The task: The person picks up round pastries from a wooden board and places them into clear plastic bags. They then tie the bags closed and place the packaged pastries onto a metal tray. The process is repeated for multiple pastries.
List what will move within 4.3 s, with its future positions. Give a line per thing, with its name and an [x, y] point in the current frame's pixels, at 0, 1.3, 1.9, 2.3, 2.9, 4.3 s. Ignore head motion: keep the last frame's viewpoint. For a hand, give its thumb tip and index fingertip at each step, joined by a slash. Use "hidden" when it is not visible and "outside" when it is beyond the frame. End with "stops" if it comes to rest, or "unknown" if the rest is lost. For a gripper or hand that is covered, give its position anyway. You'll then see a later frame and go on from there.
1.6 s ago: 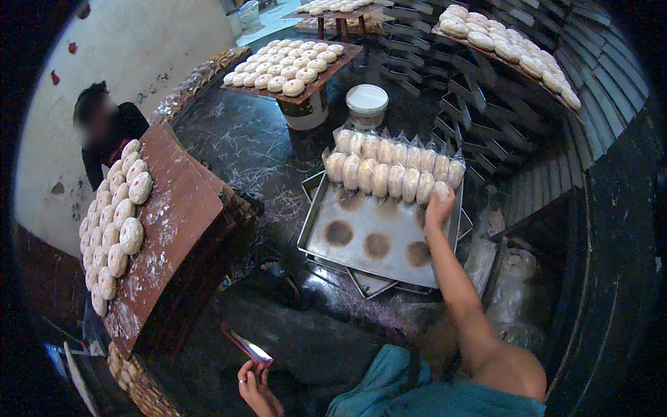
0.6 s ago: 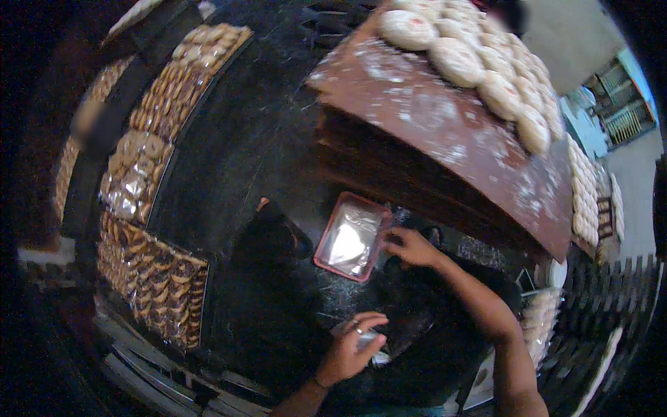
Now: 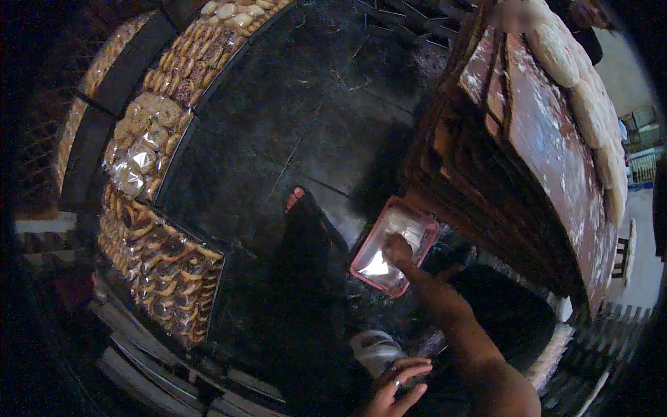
round powdered pastry with red dot: [614, 182] [614, 182] [615, 184] [564, 349] [417, 336] [437, 330]
clear plastic bag: hidden outside [638, 226] [587, 391] [442, 381] [470, 397]
left hand: [417, 383]/[423, 387] outside/[542, 412] [440, 374]/[472, 357] [423, 373]/[458, 350] [360, 378]/[396, 338] [449, 400]/[468, 359]
right hand: [381, 246]/[386, 241] outside [631, 231]/[655, 195] [579, 414]/[622, 335] [473, 402]/[527, 359] outside

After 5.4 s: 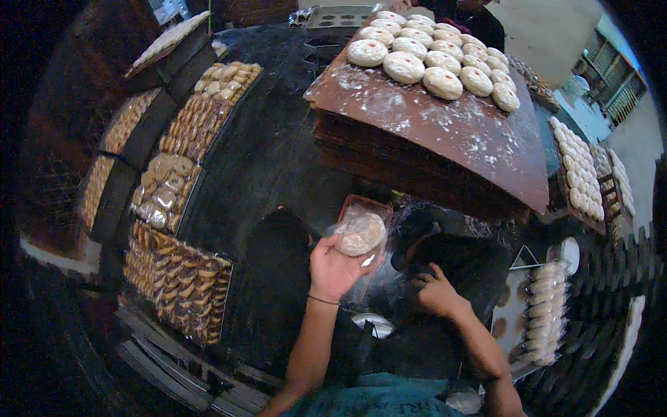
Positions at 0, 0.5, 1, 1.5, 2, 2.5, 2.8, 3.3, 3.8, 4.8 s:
round powdered pastry with red dot: [361, 234] [444, 284] [453, 291] [463, 255] [442, 280] [525, 302] [551, 349] [549, 341] [546, 341] hidden
clear plastic bag: [359, 238] [442, 276] [455, 278] [462, 255] [441, 279] [522, 300] [554, 348] [551, 341] [547, 341] hidden
left hand: [334, 234]/[363, 219] [423, 255]/[430, 248] [455, 256]/[453, 244] [447, 274]/[445, 273] [425, 268]/[425, 271] [494, 265]/[490, 262] [458, 260]/[453, 252] [466, 268]/[459, 259] [443, 261]/[442, 255] [345, 266]/[349, 260]
right hand: [410, 295]/[407, 285] [477, 256]/[474, 257] [488, 266]/[488, 264] [485, 288]/[481, 285] [474, 287]/[472, 284] [547, 313]/[540, 297] [559, 346]/[557, 358] [554, 337]/[561, 345] [532, 332]/[531, 334] [354, 218]/[359, 216]

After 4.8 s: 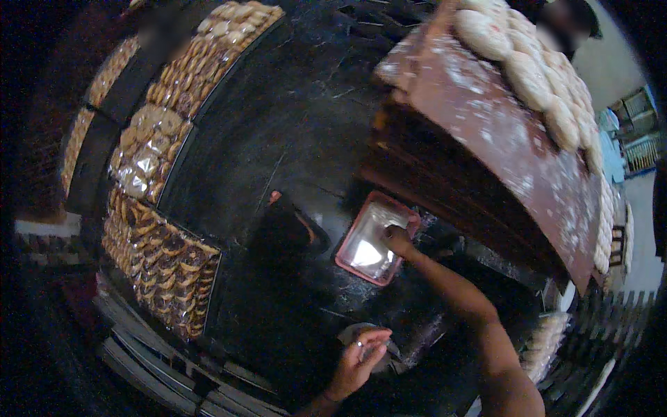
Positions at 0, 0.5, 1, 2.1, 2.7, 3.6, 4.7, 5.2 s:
round powdered pastry with red dot: [562, 124] [562, 124] [562, 124] [562, 124] [562, 124] [562, 124] [414, 314] [388, 305]
clear plastic bag: hidden hidden hidden [362, 241] [463, 391] [569, 319] [424, 343] [403, 326]
left hand: [382, 348]/[385, 336] [353, 338]/[344, 314] [380, 340]/[386, 330] [368, 332]/[374, 322] [431, 385]/[458, 335] [312, 338]/[342, 317] [333, 326]/[367, 297] [330, 324]/[363, 300]
right hand: [376, 240]/[382, 235] [359, 235]/[364, 224] [377, 257]/[370, 255] [358, 234]/[369, 223] [447, 409]/[435, 402] [549, 307]/[561, 274] [437, 366]/[483, 302] [449, 335]/[447, 321]

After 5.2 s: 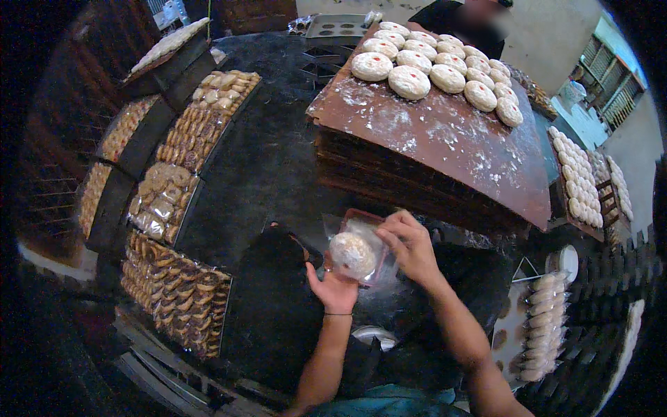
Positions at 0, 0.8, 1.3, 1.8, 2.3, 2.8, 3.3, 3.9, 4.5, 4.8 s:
round powdered pastry with red dot: [352, 254] [364, 245] [366, 266] [367, 260] [370, 267] [449, 295] [456, 307] [451, 289] [480, 286] [523, 281]
clear plastic bag: [355, 253] [363, 255] [377, 284] [377, 275] [375, 281] [455, 289] [467, 290] [460, 287] [490, 284] [524, 280]
left hand: [309, 263]/[332, 249] [339, 258]/[359, 237] [347, 261]/[359, 246] [349, 259]/[354, 237] [346, 263]/[374, 251] [411, 278]/[416, 268] [451, 273]/[450, 265] [433, 305]/[431, 310] [455, 285]/[458, 276] [471, 266]/[471, 260]
right hand: [382, 245]/[378, 235] [377, 311]/[375, 300] [443, 318]/[450, 319] [383, 331]/[380, 321] [423, 319]/[420, 309] [486, 274]/[483, 273] [485, 278]/[486, 270] [474, 314]/[472, 313] [524, 311]/[504, 282] [530, 293]/[526, 275]

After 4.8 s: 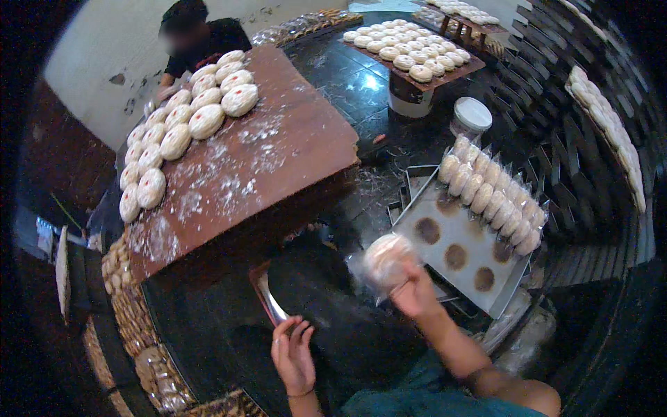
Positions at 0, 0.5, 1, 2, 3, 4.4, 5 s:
round powdered pastry with red dot: [390, 260] [427, 196] [436, 181] [448, 201] stops
clear plastic bag: [384, 265] [427, 195] [436, 180] [448, 201] stops
clear plastic bag: hidden hidden hidden hidden hidden [282, 313] [256, 397]
left hand: [279, 335]/[288, 319] [265, 341]/[270, 332] [261, 340]/[265, 330] [262, 378]/[269, 375] [272, 378]/[268, 374] [258, 374]/[257, 370] [239, 392]/[227, 363]
right hand: [407, 266]/[393, 246] [412, 195]/[438, 188] [420, 174]/[451, 167] [252, 336]/[249, 327] [285, 310]/[278, 302] [279, 308]/[279, 303] [246, 389]/[216, 371]

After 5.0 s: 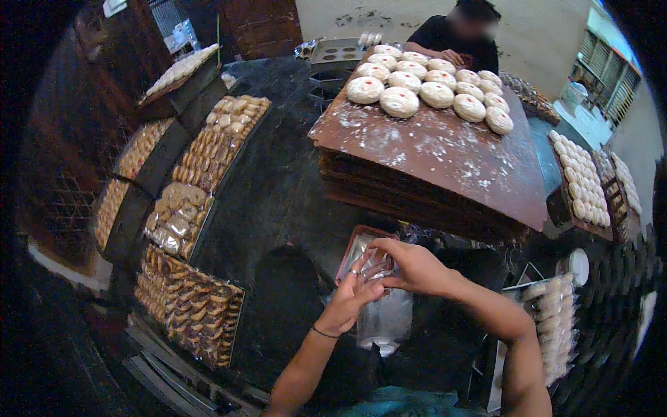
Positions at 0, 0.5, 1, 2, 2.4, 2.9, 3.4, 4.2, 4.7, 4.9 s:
round powdered pastry with red dot: [399, 102] [399, 102] [399, 102] [399, 102] [399, 102] [399, 102] [398, 99] [340, 259] [330, 271] [351, 263]
clear plastic bag: [381, 299] [406, 319] [386, 358] [459, 292] [445, 318] [403, 286] [406, 105] [335, 257] [335, 275] [350, 273]
left hand: [379, 283]/[374, 253] [393, 306]/[396, 276] [388, 327]/[414, 289] [419, 272]/[422, 229] [428, 321]/[450, 259] [351, 269]/[368, 252] [290, 267]/[313, 254] [292, 270]/[308, 251] [289, 279]/[321, 261] [314, 268]/[345, 251]
right hand: [381, 286]/[374, 249] [427, 290]/[427, 284] [423, 334]/[412, 328] [431, 323]/[434, 292] [414, 333]/[415, 311] [399, 303]/[392, 279] [388, 108]/[421, 76] [354, 275]/[359, 223] [354, 263]/[350, 257] [369, 299]/[362, 285]

